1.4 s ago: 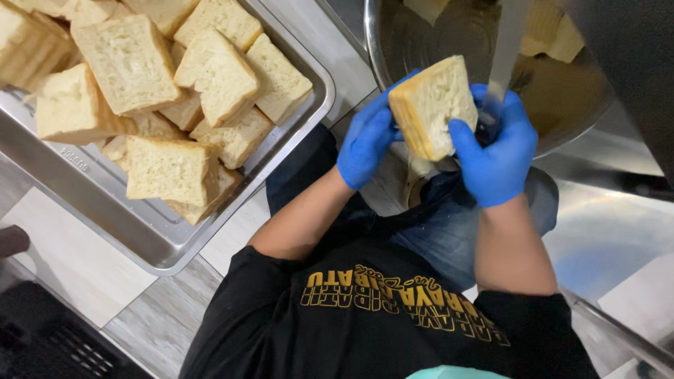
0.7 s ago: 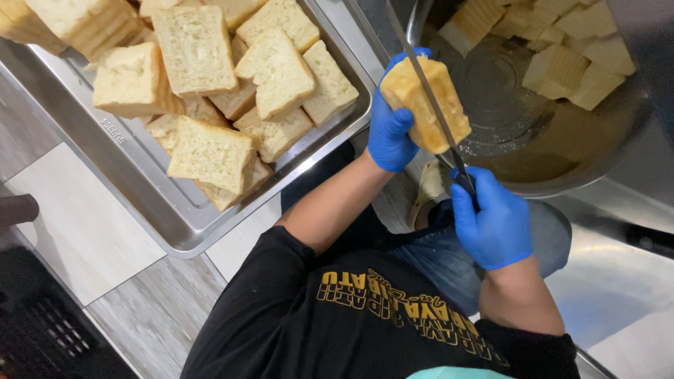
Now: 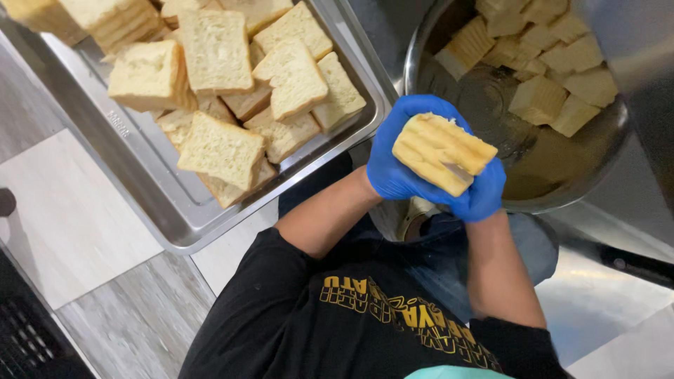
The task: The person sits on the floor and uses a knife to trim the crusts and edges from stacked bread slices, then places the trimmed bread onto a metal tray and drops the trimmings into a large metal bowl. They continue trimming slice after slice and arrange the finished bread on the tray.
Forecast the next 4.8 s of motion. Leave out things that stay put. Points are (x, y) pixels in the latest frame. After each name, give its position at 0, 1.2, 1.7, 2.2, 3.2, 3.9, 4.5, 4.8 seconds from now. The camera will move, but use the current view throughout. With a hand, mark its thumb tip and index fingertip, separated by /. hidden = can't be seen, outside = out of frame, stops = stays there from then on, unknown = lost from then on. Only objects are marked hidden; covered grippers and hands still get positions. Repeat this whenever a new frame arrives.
black-handled knife: (459, 173) (438, 133) (465, 102) (485, 78) (494, 74) (476, 142) (430, 98) (440, 125)
thick bread slice: hidden hidden hidden hidden (464, 88) (431, 126) (422, 110) (419, 120)
right hand: (447, 168)/(451, 139) (448, 157)/(446, 149) (472, 144)/(482, 142) (483, 73)/(490, 66) (474, 77)/(485, 73) (467, 154)/(476, 134) (456, 183)/(455, 171) (454, 169)/(455, 155)

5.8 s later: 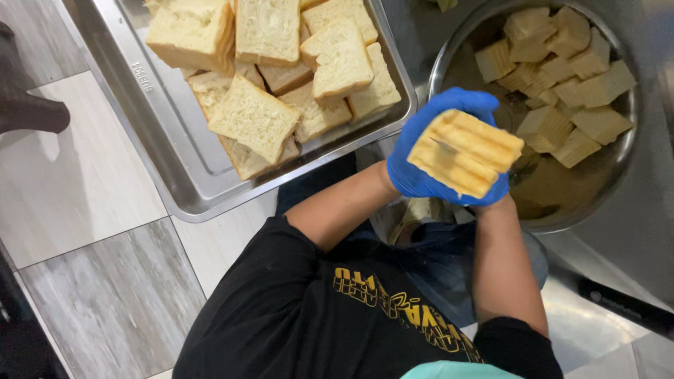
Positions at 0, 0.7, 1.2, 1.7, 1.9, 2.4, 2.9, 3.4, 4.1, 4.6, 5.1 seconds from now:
black-handled knife: (444, 146) (464, 109) (478, 143) (598, 114) (575, 60) (574, 35) (595, 110) (491, 202) (561, 165) (450, 134) (454, 191)
thick bread slice: hidden hidden hidden hidden hidden hidden (532, 147) (458, 145) (468, 167) (456, 139) (459, 162)
right hand: (451, 149)/(450, 130) (479, 148)/(477, 140) (477, 150)/(480, 142) (582, 105)/(590, 114) (572, 79)/(613, 61) (573, 57)/(610, 33) (544, 154)/(557, 147) (490, 207)/(523, 176) (481, 187)/(492, 164) (473, 225)/(486, 204) (467, 227)/(474, 213)

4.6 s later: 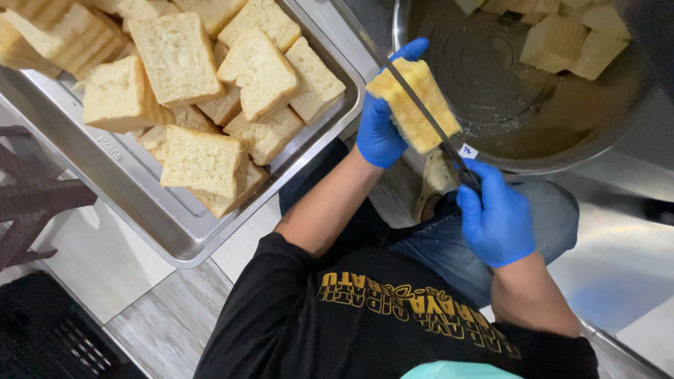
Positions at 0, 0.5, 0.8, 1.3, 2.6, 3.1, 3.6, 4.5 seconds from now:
black-handled knife: (413, 99) (439, 156) (444, 170) (425, 158) (417, 138) (585, 45) (572, 48) (533, 60)
thick bread slice: (414, 104) (408, 135) (405, 161) (422, 181) hidden hidden hidden (82, 61)
left hand: (381, 108)/(413, 50) (423, 171)/(425, 92) (429, 211)/(431, 125) (425, 215)/(422, 132) unknown
right hand: (465, 187)/(473, 160) (463, 189)/(466, 173) (460, 181)/(458, 159) (424, 160)/(405, 146) (439, 162)/(433, 130) (594, 61)/(592, 56) outside (493, 119)/(459, 97)

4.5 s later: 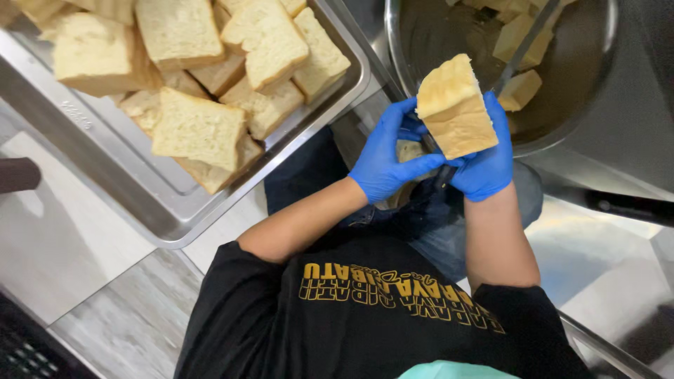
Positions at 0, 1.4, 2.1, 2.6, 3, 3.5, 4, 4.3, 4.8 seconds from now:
black-handled knife: (523, 47) (419, 148) (411, 123) (479, 105) (514, 96) (501, 99) (498, 92) (472, 92) (394, 92)
thick bread slice: (458, 107) (402, 118) (419, 135) (378, 145) (340, 218) (144, 211) (163, 266) (171, 290) (262, 277)
left hand: (434, 163)/(416, 105) (406, 115)/(428, 39) (420, 147)/(445, 67) (379, 166)/(385, 79) (358, 214)/(358, 162) (189, 199)/(73, 179) unknown
right hand: (486, 100)/(454, 80) (440, 175)/(447, 156) (409, 143)/(411, 118) (427, 140)/(424, 131) (509, 113)/(517, 106) (494, 106)/(502, 101) (474, 86)/(486, 89) (495, 88)/(492, 104) (388, 107)/(385, 105)

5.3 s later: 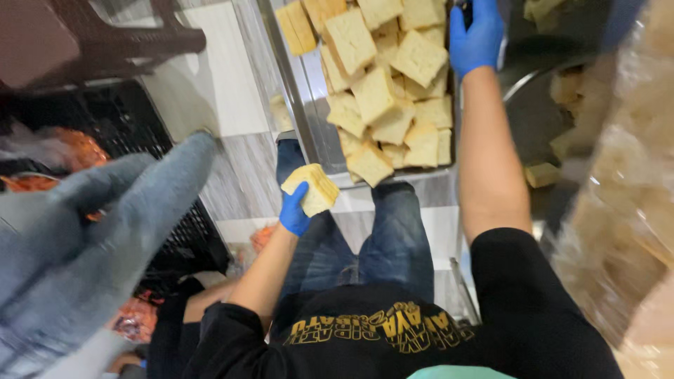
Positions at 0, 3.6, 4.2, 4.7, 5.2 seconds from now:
black-handled knife: (465, 13) outside stops
thick bread slice: (311, 189) (320, 42) (302, 46) (322, 44) (327, 59)
left hand: (305, 184)/(309, 169) (318, 46)/(297, 28) (298, 63)/(279, 43) (325, 56)/(286, 37) (331, 57)/(303, 52)
right hand: (452, 5)/outside (321, 27)/outside (309, 50)/(312, 22) (325, 27)/outside unknown

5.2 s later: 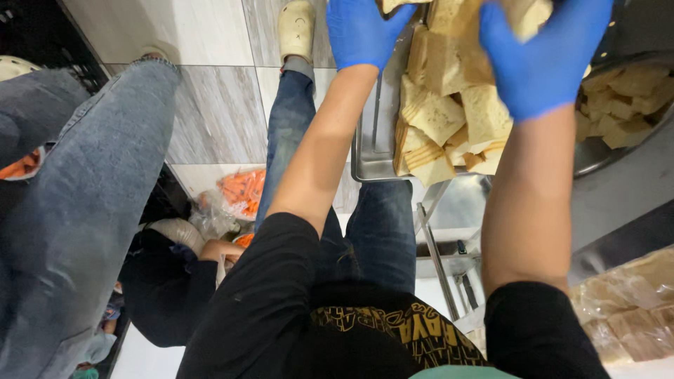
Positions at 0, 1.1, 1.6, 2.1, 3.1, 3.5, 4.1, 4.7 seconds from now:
thick bread slice: hidden hidden hidden hidden (382, 117) (379, 108) (377, 79) (369, 92)
thick bread slice: hidden (487, 110) (487, 110) (487, 110) (487, 110) (487, 110) (487, 110) (471, 120)
left hand: (410, 3)/outside (375, 48)/(345, 16) (377, 47)/(338, 6) (380, 3)/outside (376, 57)/(341, 25) (355, 103)/(330, 77) (370, 86)/(331, 52) (362, 111)/(331, 68)

